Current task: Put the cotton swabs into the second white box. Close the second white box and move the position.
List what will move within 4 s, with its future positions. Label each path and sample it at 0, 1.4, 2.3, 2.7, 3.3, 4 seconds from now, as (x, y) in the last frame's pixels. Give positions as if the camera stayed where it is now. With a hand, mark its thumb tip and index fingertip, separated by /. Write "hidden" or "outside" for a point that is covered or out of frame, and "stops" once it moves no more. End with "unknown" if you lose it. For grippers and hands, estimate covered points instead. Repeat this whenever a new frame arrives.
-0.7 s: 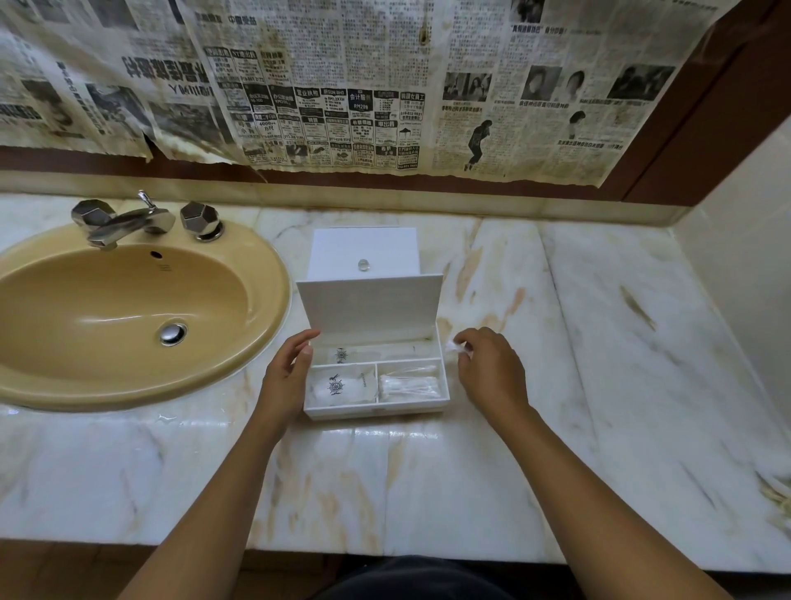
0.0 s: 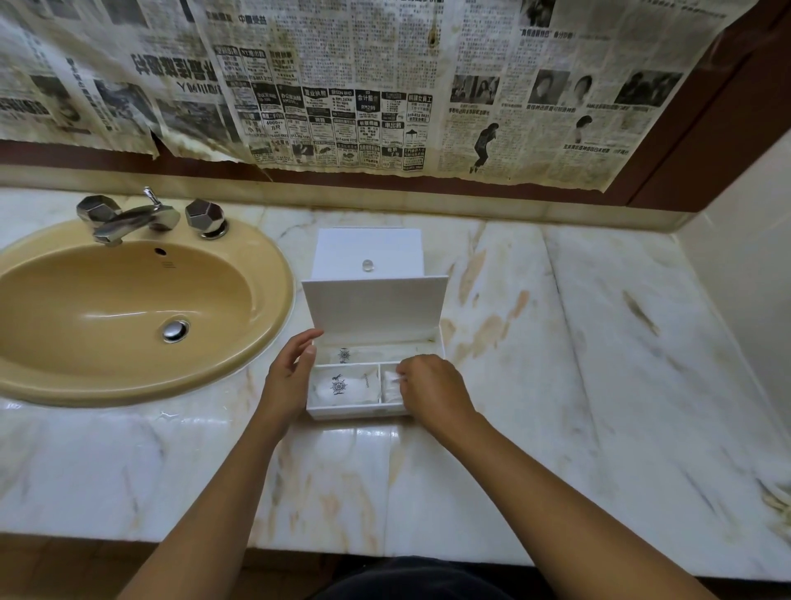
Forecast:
white box with hinged lid: (376, 366) (371, 371) (374, 370) (392, 364) (508, 308) (501, 274)
left hand: (312, 346)/(324, 332) (301, 346)/(314, 336) (323, 354)/(313, 337) (340, 346)/(340, 328) (461, 289)/(460, 272) (461, 255)/(449, 246)
right hand: (420, 383)/(413, 391) (399, 349)/(373, 327) (406, 359)/(422, 322) (429, 351)/(466, 326) (550, 287)/(578, 276) (537, 254)/(561, 247)

